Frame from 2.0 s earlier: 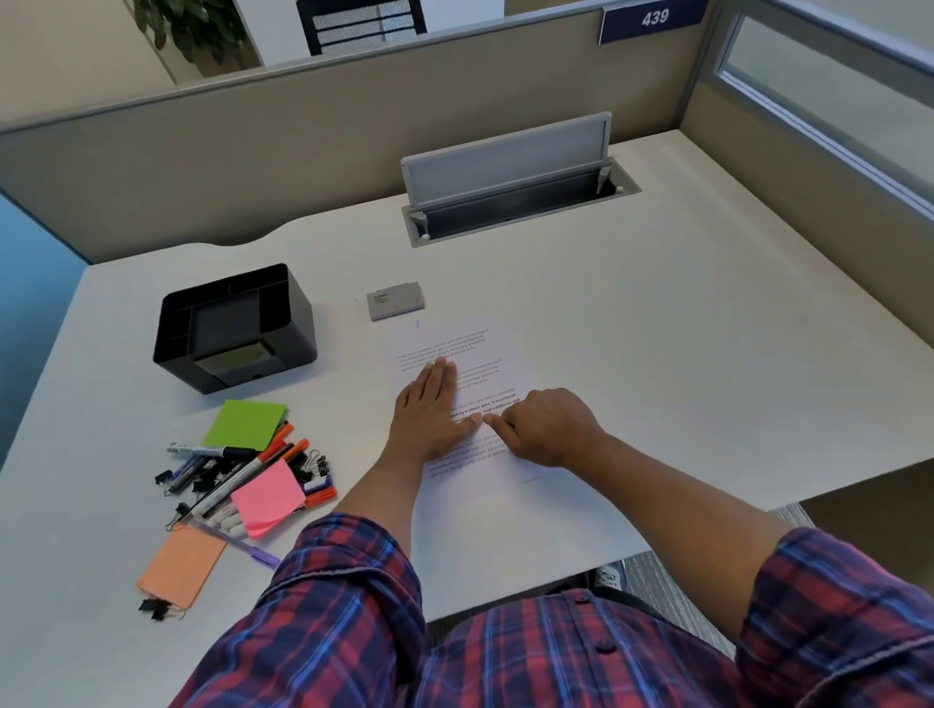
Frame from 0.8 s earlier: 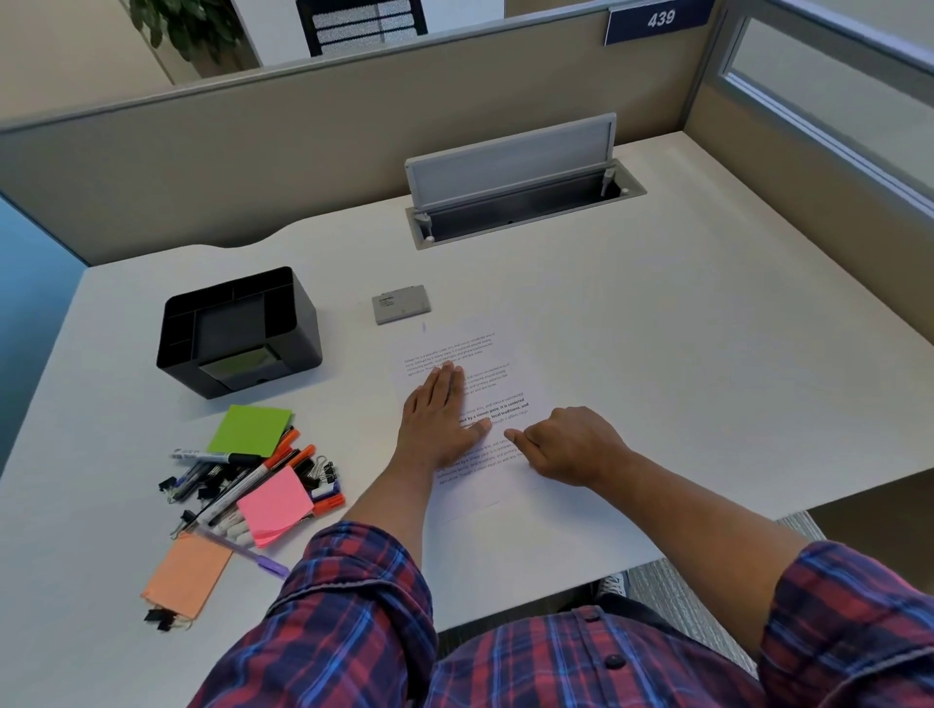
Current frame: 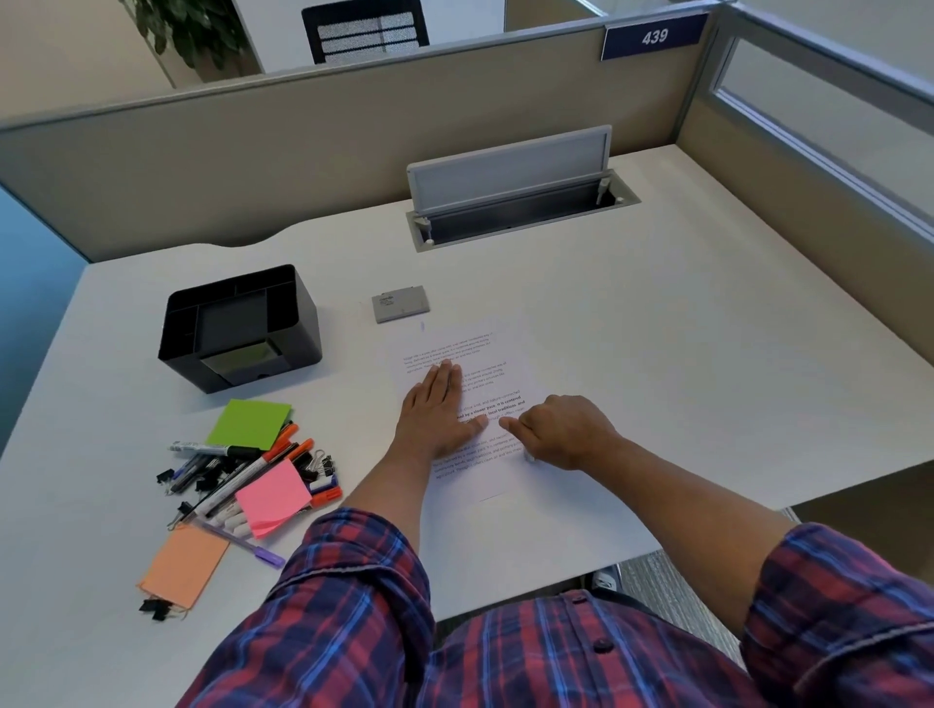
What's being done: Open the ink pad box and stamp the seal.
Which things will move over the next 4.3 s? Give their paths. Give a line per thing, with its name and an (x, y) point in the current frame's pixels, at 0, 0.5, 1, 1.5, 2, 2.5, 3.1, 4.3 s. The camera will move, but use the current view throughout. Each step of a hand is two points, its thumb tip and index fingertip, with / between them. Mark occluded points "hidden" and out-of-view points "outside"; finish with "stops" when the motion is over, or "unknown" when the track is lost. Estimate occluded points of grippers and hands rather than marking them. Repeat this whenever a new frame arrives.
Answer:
teal and metal stamp: hidden (545, 395) (513, 375) (450, 315) (401, 288) stops
left hand: (483, 414)/(452, 364) (483, 417)/(454, 366) (496, 428)/(465, 374) (441, 359)/(433, 338) (408, 320)/(398, 293) (396, 322)/(396, 302) (400, 331)/(395, 309) (395, 336)/(386, 315)
right hand: (505, 414)/(544, 445) (550, 358)/(546, 399) (523, 353)/(530, 386) (457, 333)/(446, 334) (397, 304)/(401, 299) (397, 301)/(397, 301) (398, 314)/(401, 302) (403, 319)/(404, 303)

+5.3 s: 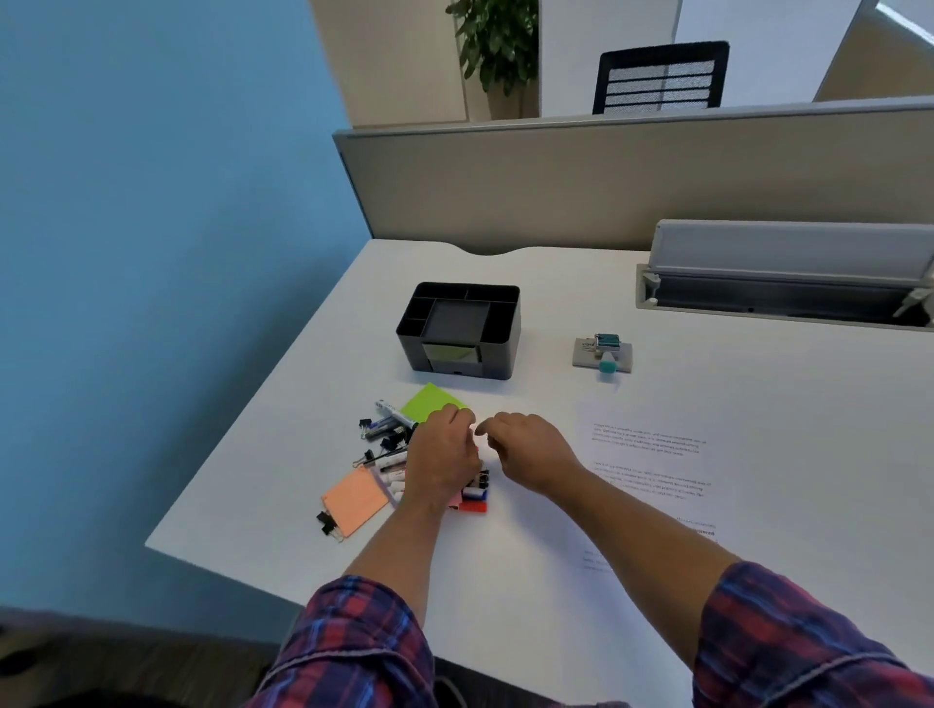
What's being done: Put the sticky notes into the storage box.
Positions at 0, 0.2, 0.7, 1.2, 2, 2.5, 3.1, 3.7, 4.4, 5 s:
green sticky note pad: (430, 400) (430, 400) (430, 400) (430, 400) (436, 406) (473, 374) (451, 388) (472, 410) (453, 393) (454, 404)
pink sticky note pad: (457, 499) (457, 499) (457, 499) (457, 499) (442, 484) (431, 439) (456, 420) (450, 406) (464, 417) (468, 427)
left hand: (462, 441)/(468, 433) (426, 455)/(429, 441) (412, 468)/(418, 444) (413, 471)/(413, 458) (447, 476)/(423, 461) (421, 414)/(415, 429) (455, 393)/(442, 400) (429, 382)/(423, 390) (407, 446)/(404, 430) (370, 510)/(371, 444)
right hand: (499, 443)/(480, 430) (478, 457)/(458, 434) (448, 450)/(433, 412) (442, 432)/(448, 403) (456, 421)/(463, 392) (487, 380)/(493, 385) (477, 418)/(466, 415) (447, 430)/(465, 400) (473, 448)/(479, 417) (476, 457)/(486, 431)

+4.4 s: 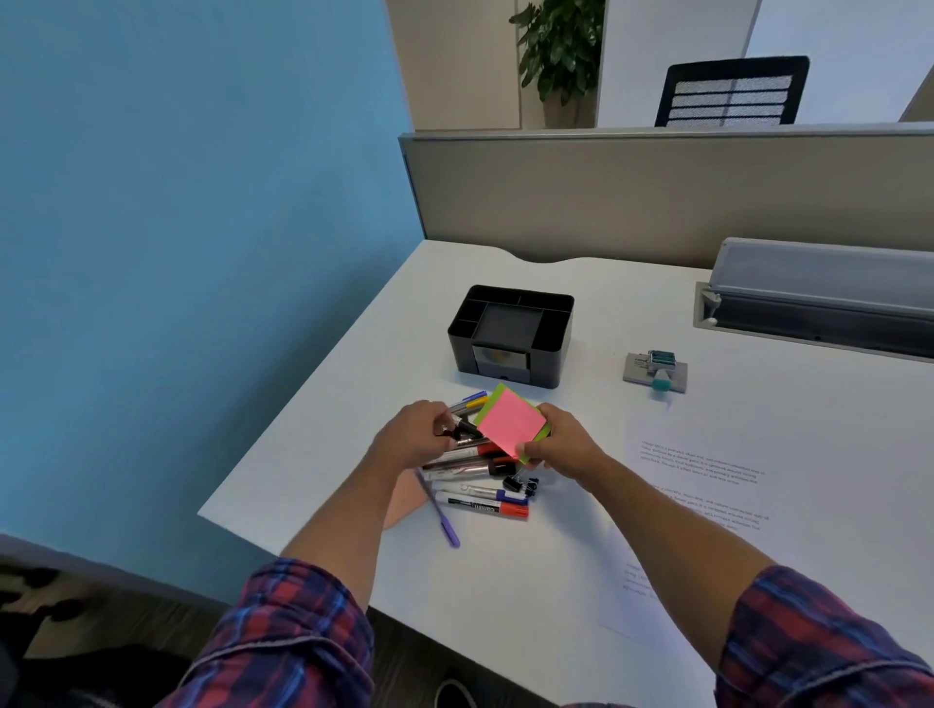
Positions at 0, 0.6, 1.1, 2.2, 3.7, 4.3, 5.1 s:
green sticky note pad: (501, 397) (501, 408) (503, 410) (510, 410) (551, 434) (546, 421) (574, 286)
pink sticky note pad: (511, 422) (514, 432) (518, 435) (525, 435) (543, 433) (541, 420) hidden
orange sticky note pad: (406, 496) (406, 496) (403, 504) (420, 463) (511, 431) (523, 412) (550, 292)
left hand: (452, 445)/(450, 430) (410, 504)/(415, 440) (410, 488)/(422, 445) (435, 431)/(431, 431) (507, 397)/(499, 388) (507, 378)/(503, 387) (512, 358)/(502, 325)
right hand: (518, 454)/(526, 424) (520, 463)/(532, 438) (525, 467)/(537, 441) (532, 464)/(544, 438) (534, 453)/(532, 440) (555, 398)/(533, 408) (575, 298)/(570, 289)

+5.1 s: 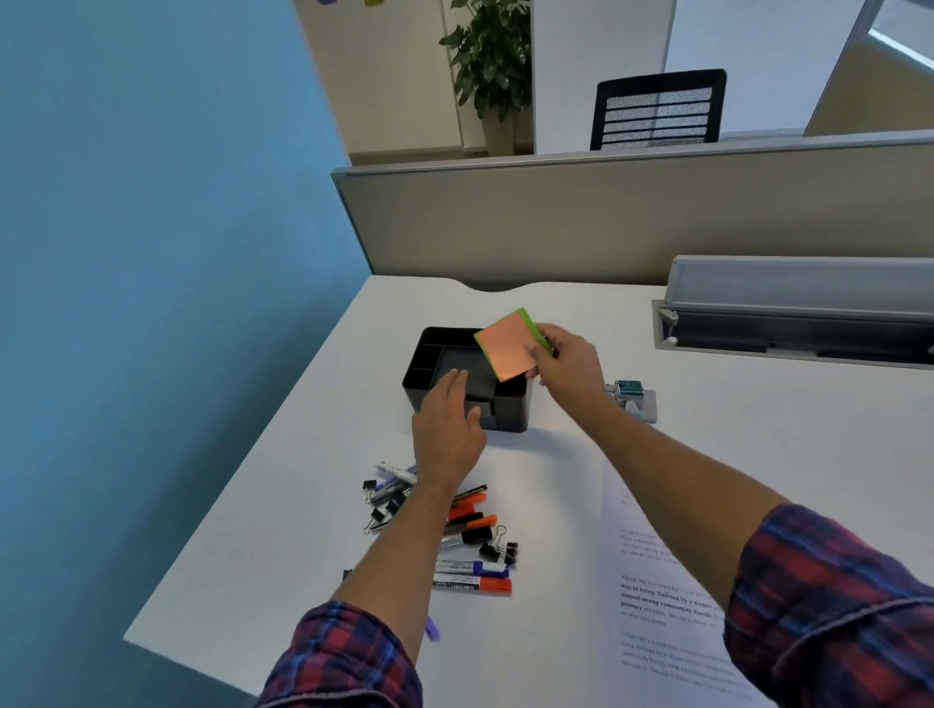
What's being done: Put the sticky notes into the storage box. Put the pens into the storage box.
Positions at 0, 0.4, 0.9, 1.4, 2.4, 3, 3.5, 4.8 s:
green sticky note pad: (531, 330) (517, 300) (499, 328) (497, 345) (511, 353) stops
orange sticky note pad: (506, 346) (504, 314) (502, 338) hidden hidden hidden hidden hidden
purple-capped pen: (432, 628) (432, 628) (432, 628) (432, 628) (432, 628) (432, 628) (419, 640) (387, 593)
white marker with red cap: (468, 582) (468, 582) (468, 582) (468, 582) (468, 582) (463, 575) (461, 577) (466, 559)
left hand: (474, 410)/(460, 375) (484, 419)/(467, 388) (481, 422)/(465, 387) (470, 427)/(464, 386) (442, 552)/(445, 525) (434, 568)/(441, 528) (452, 626)/(412, 583) (399, 581)/(417, 559)
right hand: (533, 341)/(527, 331) (535, 314)/(524, 306) (537, 347)/(525, 342) (527, 355)/(515, 342) (474, 552)/(464, 539) (488, 577)/(490, 547) (490, 580)/(493, 548) (503, 509)/(501, 491)

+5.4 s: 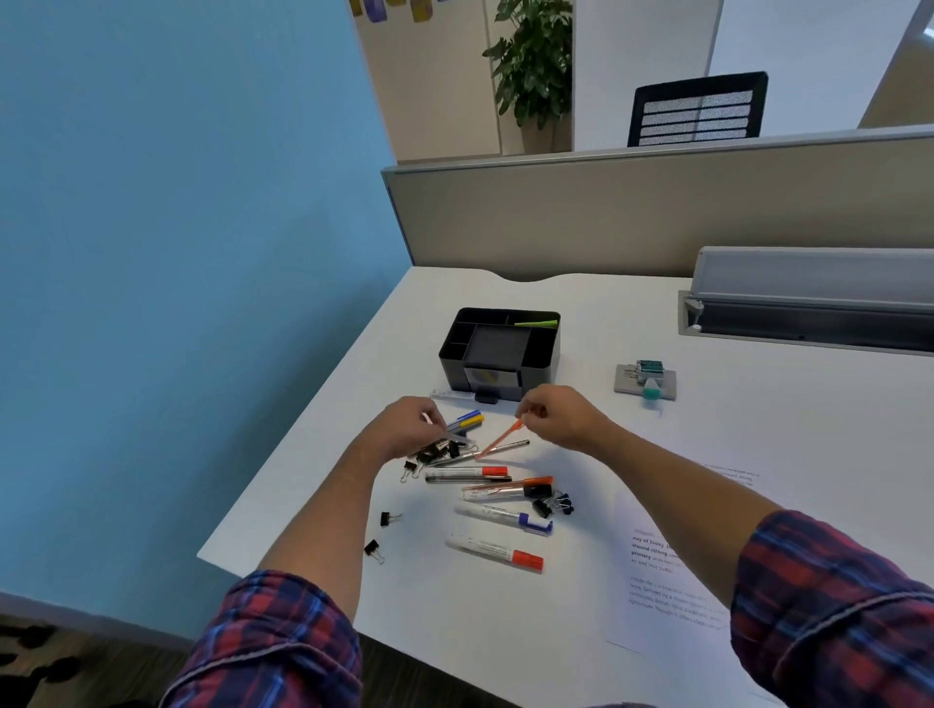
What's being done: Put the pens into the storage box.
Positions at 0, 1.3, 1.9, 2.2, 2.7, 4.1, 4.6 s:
purple-capped pen: hidden (432, 375) (426, 319) (446, 330) (452, 335) (470, 329) (470, 329)
orange-capped pen: (499, 439) (479, 438) (481, 311) (481, 323) (477, 332) (469, 342) (468, 341)
left hand: (442, 435)/(443, 433) (437, 372)/(440, 374) (416, 319)/(424, 315) (438, 328)/(447, 327) (454, 336)/(454, 350) (446, 357)/(446, 358) (444, 383)/(433, 366)
right hand: (522, 416)/(517, 418) (468, 409)/(474, 410) (494, 306)/(495, 304) (494, 312)/(494, 308) (488, 311)/(479, 306) (482, 354)/(475, 333) (470, 392)/(465, 390)

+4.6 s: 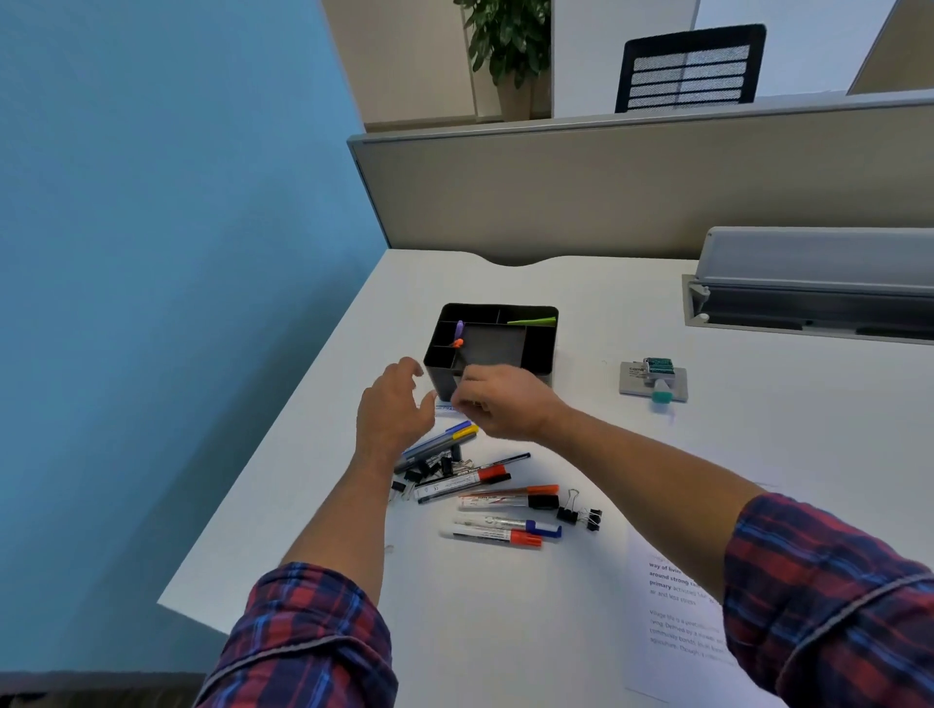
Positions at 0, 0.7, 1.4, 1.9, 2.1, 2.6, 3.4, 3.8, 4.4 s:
blue-capped pen: (442, 436) (442, 436) (442, 436) (472, 435) (466, 429) (396, 337) (434, 328) (448, 335) (449, 337)
yellow-capped pen: (447, 441) (447, 441) (447, 441) (447, 441) (476, 444) (475, 423) (472, 316) (465, 324) (458, 333)
left hand: (433, 394)/(419, 375) (428, 458)/(440, 446) (446, 451)/(453, 439) (455, 451)/(462, 440) (453, 454)/(457, 439) (406, 333)/(414, 349) (435, 327)/(437, 333) (429, 340)/(437, 337) (427, 425)/(431, 418)
right hand: (464, 407)/(458, 405) (485, 469)/(478, 448) (499, 450)/(482, 430) (501, 448)/(493, 429) (504, 449)/(493, 430) (491, 407)/(488, 404) (492, 308)/(483, 302) (467, 326)/(458, 310) (481, 398)/(474, 393)

